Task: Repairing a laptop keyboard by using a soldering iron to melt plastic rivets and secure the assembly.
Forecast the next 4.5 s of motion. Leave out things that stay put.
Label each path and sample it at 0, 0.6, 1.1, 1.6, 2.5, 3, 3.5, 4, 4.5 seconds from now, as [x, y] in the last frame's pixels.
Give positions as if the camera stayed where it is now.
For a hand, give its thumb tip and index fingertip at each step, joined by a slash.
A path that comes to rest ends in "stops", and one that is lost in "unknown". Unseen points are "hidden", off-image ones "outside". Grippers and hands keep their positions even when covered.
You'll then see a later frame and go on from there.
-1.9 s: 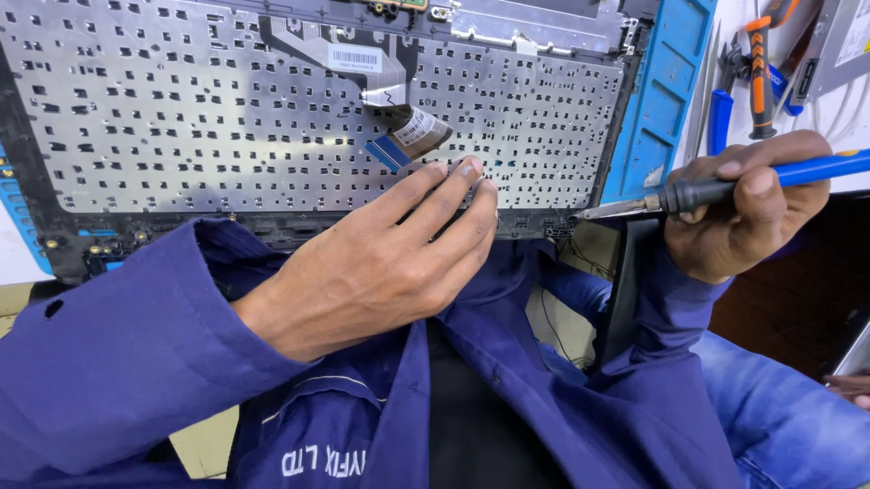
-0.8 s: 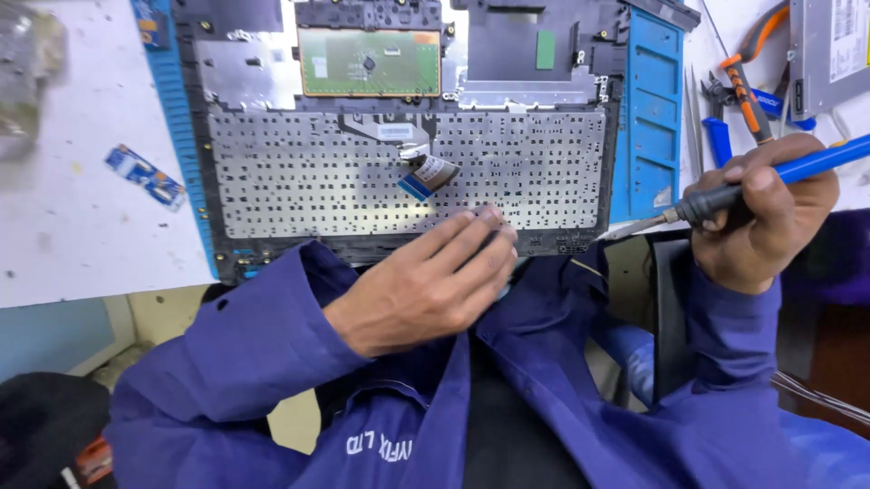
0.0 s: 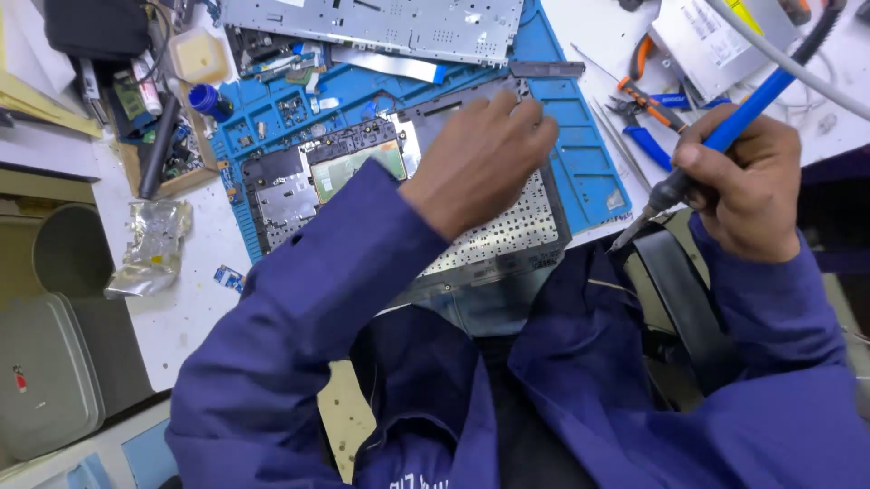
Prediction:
blue soldering iron: [707, 152] [694, 157] [661, 169] [662, 163] [664, 185] [661, 193] stops
black plastic strip: [546, 69] [566, 75] [508, 257] [498, 247] [485, 239] stops
left hand: [526, 143]/[540, 131] [553, 72]/[552, 91] [501, 256]/[510, 242] [509, 254]/[521, 241] [494, 255]/[511, 235] stops
right hand: [678, 145]/[681, 156] [663, 152]/[666, 164] [641, 155]/[648, 170] [639, 159]/[643, 169] [641, 185]/[650, 183] [636, 193]/[641, 191] [633, 197]/[641, 194] stops

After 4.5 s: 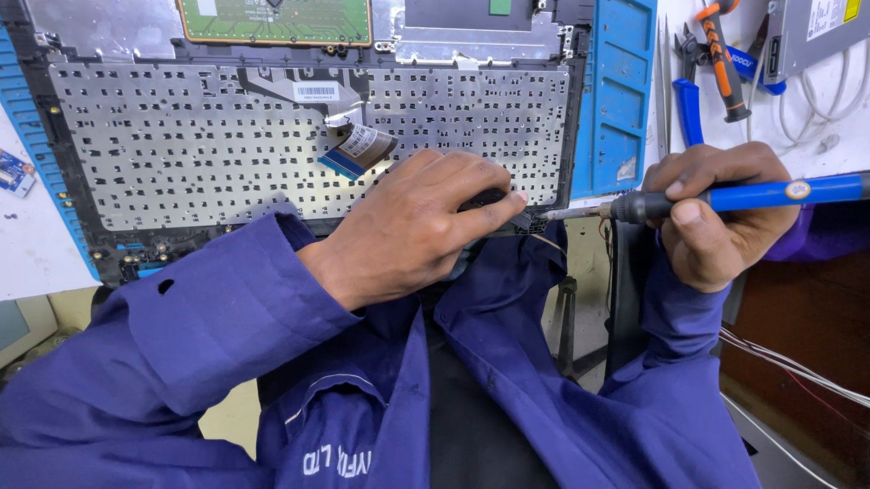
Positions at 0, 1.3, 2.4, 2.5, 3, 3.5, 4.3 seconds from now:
blue soldering iron: [711, 200] [707, 192] [712, 199] [711, 199] [720, 199] [721, 182] [713, 183]
black plastic strip: [488, 201] [489, 200] [489, 199] [489, 199] [491, 190] [481, 182] [478, 182]
left hand: [474, 209]/[516, 201] [471, 211]/[513, 203] [477, 208]/[513, 201] [476, 209]/[514, 201] [462, 201]/[514, 192] [456, 194]/[505, 186] [452, 196]/[502, 187]
right hand: [680, 193]/[681, 186] [681, 183]/[686, 176] [694, 189]/[700, 186] [692, 190]/[694, 184] [711, 188]/[714, 186] [701, 168]/[715, 179] [693, 172]/[705, 176]

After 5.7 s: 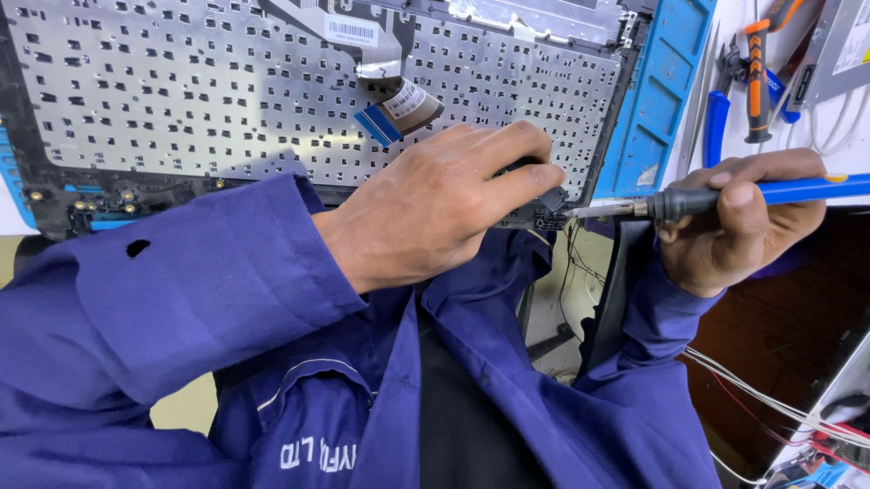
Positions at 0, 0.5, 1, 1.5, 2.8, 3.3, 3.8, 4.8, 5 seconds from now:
blue soldering iron: [750, 196] [751, 197] [752, 208] [755, 216] [774, 214] [760, 208] [762, 215] stops
right hand: [735, 176]/[741, 191] [737, 176]/[735, 188] [739, 193]/[743, 202] [736, 204]/[758, 213] [769, 209]/[771, 203] [754, 212]/[784, 193] [755, 208]/[761, 197] [755, 205]/[778, 212] [753, 206]/[764, 207]

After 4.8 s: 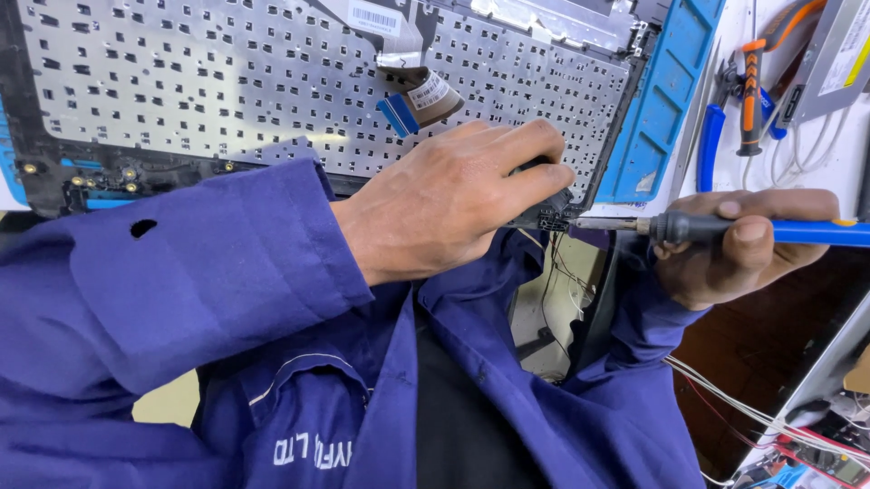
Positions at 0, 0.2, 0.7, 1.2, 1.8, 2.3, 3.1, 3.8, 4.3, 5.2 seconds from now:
blue soldering iron: [761, 230] [757, 228] [759, 224] [759, 226] [762, 226] [762, 225] [764, 222] [736, 306] [700, 314] [773, 191]
left hand: [498, 181]/[559, 177] [499, 182]/[559, 180] [498, 181]/[559, 179] [500, 181]/[558, 179] [500, 182]/[558, 180] [501, 180]/[558, 180] [505, 182]/[558, 181] [485, 178]/[541, 189] [495, 176]/[537, 191] [493, 182]/[546, 188]
right hand: [745, 214]/[765, 222] [746, 215]/[754, 217] [750, 205]/[745, 213] [746, 209]/[735, 215] [745, 211]/[763, 209] [740, 205]/[732, 220] [750, 198]/[755, 213] [713, 304]/[753, 297] [675, 306]/[698, 284] [789, 183]/[759, 186]

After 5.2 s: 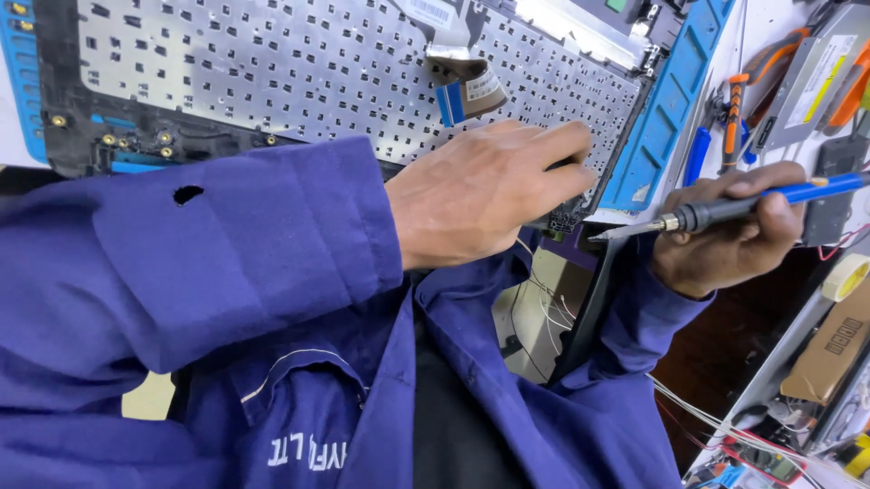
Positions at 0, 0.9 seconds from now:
blue soldering iron: [756, 204] [732, 193]
right hand: [771, 197]/[743, 199] [736, 178]/[712, 187]

